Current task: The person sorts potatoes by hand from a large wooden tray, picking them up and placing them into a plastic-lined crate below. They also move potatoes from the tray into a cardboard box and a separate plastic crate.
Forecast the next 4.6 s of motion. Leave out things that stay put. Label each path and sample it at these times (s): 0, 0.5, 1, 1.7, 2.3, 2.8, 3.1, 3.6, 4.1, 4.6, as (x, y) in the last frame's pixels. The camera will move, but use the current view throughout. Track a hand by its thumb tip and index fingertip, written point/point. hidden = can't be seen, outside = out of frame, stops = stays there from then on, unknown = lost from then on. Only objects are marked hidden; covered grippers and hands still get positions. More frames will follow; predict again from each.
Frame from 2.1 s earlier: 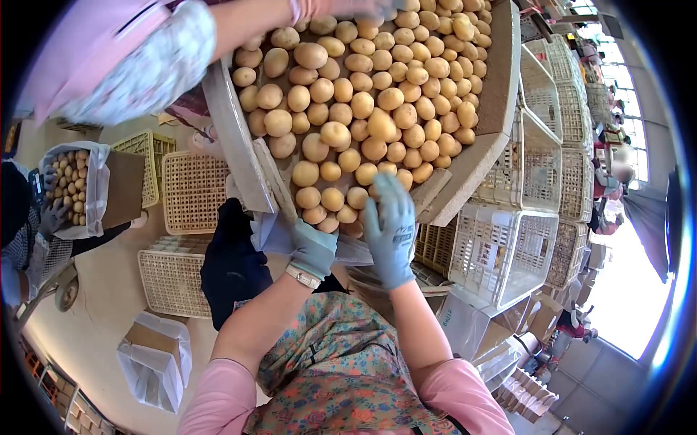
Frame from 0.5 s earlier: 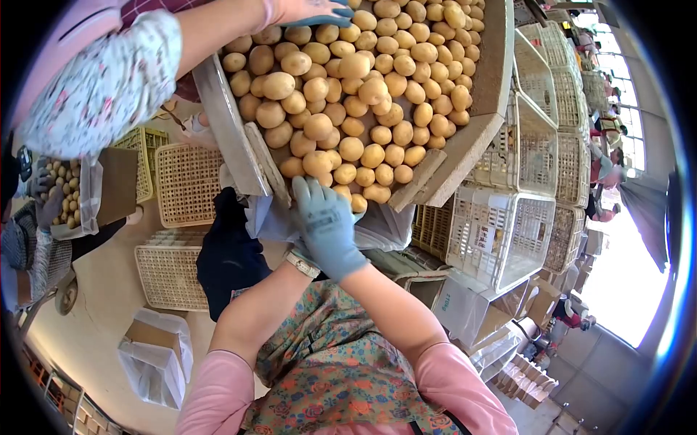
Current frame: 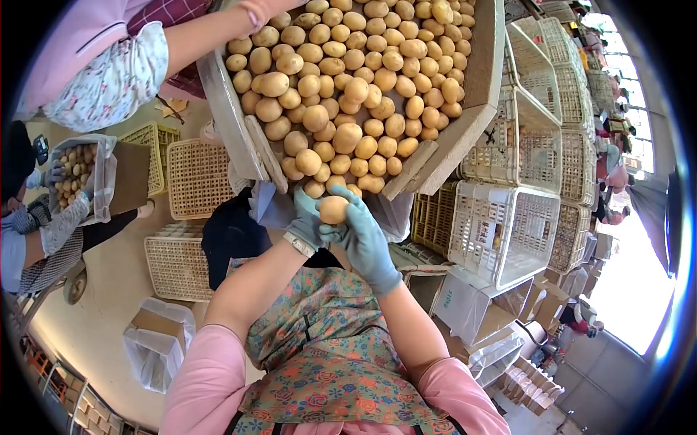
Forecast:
oval yellow potato: (333, 210) (341, 233) (374, 257) hidden hidden hidden hidden hidden hidden hidden
small tan potato: hidden hidden (373, 183) (377, 195) (380, 206) hidden hidden hidden hidden hidden
left hand: (301, 185)/(344, 188) (315, 180)/(340, 168) (319, 175)/(334, 161) (305, 175)/(335, 159) (303, 173)/(331, 159) (300, 183)/(318, 167) (306, 184)/(332, 167) (302, 183)/(328, 167) (297, 182)/(313, 168) (333, 198)/(335, 181)
right hand: (345, 208)/(333, 191) (333, 250)/(347, 202) (396, 254)/(377, 232) (385, 187)/(385, 164) (378, 215)/(388, 196) (306, 194)/(308, 167) (319, 227)/(309, 200) (359, 197)/(358, 178) (304, 194)/(292, 172) (335, 215)/(329, 192)

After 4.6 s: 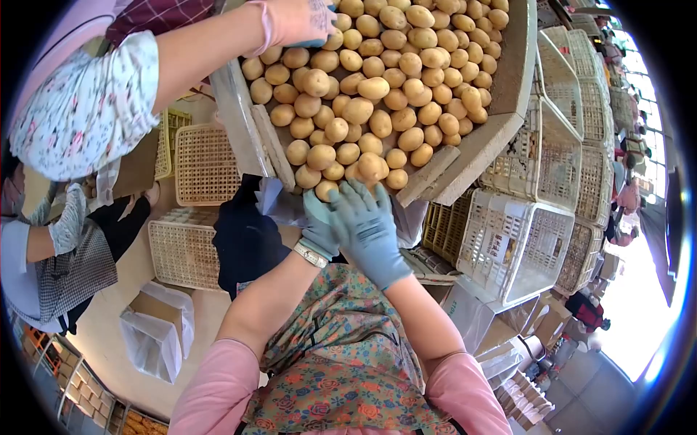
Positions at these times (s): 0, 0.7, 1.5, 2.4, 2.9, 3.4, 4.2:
round golden potato: hidden hidden hidden (384, 177) (373, 211) (511, 323) hidden
round tan potato: hidden hidden hidden (328, 134) (328, 134) (328, 134) (347, 192)
left hand: (344, 199)/(347, 181) (310, 178)/(328, 166) (318, 179)/(330, 166) (315, 174)/(337, 164) (311, 179)/(344, 172) (311, 174)/(338, 162) (301, 179)/(317, 165)
right hand: (344, 220)/(339, 194) (346, 201)/(342, 183) (375, 131)/(384, 115) (379, 192)/(394, 161) (405, 192)/(361, 175) (515, 312)/(511, 299) (352, 192)/(344, 166)

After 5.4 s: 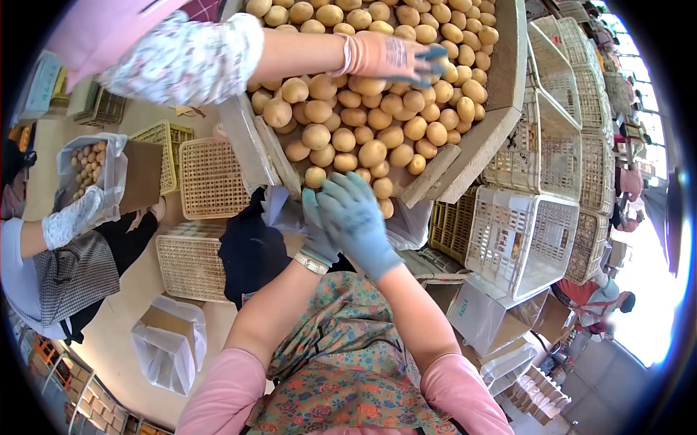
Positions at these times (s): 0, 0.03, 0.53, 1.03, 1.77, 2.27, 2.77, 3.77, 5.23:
left hand: (323, 189)/(320, 171) (326, 186)/(324, 167) (308, 186)/(334, 170) (310, 182)/(340, 166) (314, 178)/(349, 160) (305, 184)/(337, 168) (348, 192)/(352, 162) (303, 183)/(338, 163) (331, 191)/(344, 167)
right hand: (330, 210)/(326, 193) (338, 212)/(334, 198) (344, 219)/(349, 197) (361, 140)/(358, 126) (430, 300)/(434, 288) (359, 160)/(361, 148) (458, 236)/(463, 228) (398, 255)/(407, 236) (347, 166)/(346, 143)

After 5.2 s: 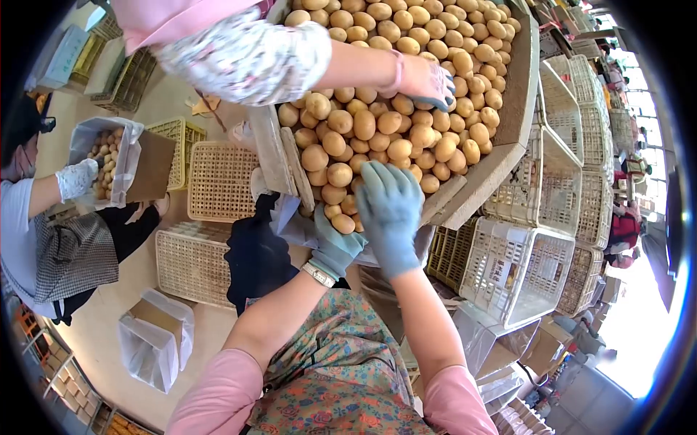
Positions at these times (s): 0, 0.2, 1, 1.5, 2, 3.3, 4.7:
left hand: (345, 207)/(358, 186) (324, 201)/(352, 192) (329, 199)/(351, 190) (338, 205)/(353, 192) (323, 192)/(347, 176) (326, 201)/(353, 192) (342, 207)/(363, 194)
right hand: (364, 186)/(366, 163) (358, 173)/(359, 165) (377, 185)/(376, 172) (420, 257)/(423, 242) (360, 220)/(358, 195) (381, 216)/(386, 193) (399, 209)/(401, 200)

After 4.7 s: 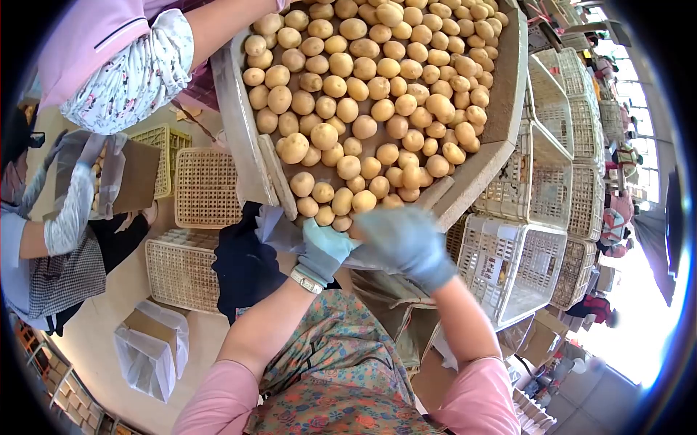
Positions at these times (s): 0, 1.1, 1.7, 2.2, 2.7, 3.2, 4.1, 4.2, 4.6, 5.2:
pair of yellow potatoes: hidden hidden hidden hidden hidden hidden (375, 227) (375, 243) hidden hidden
left hand: (326, 213)/(348, 198) (318, 207)/(340, 189) (310, 207)/(337, 192) (310, 209)/(338, 194) (308, 206)/(339, 195) (310, 206)/(339, 197) (313, 204)/(338, 193) (318, 213)/(342, 207) (314, 206)/(341, 197) (315, 205)/(343, 195)
right hand: (384, 214)/(386, 205) (491, 187)/(505, 173) (345, 144)/(336, 129) (381, 137)/(392, 116) (352, 117)/(349, 110) (316, 79)/(313, 69) (424, 207)/(378, 181) (413, 218)/(371, 200) (422, 308)/(423, 305) (415, 323)/(424, 312)

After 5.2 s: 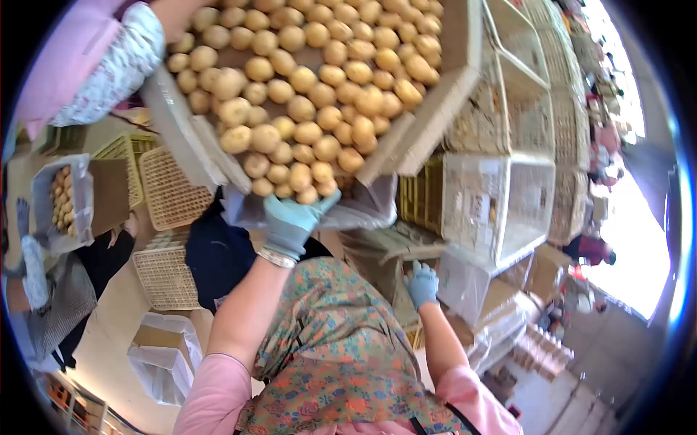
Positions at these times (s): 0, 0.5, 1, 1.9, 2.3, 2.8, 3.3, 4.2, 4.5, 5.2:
left hand: (269, 174)/(298, 156) (259, 183)/(284, 163) (263, 184)/(280, 168) (260, 172)/(283, 152) (258, 175)/(285, 153) (255, 171)/(287, 150) (261, 173)/(283, 156) (256, 181)/(273, 165) (255, 181)/(270, 162) (264, 179)/(278, 159)
right hand: (409, 276)/(416, 263) (311, 176)/(295, 149) (392, 244)/(392, 225) (303, 136)/(335, 109) (340, 75)/(334, 42) (346, 81)/(351, 48) (364, 252)/(364, 243) (262, 193)/(248, 168) (315, 173)/(315, 147) (279, 176)/(268, 146)

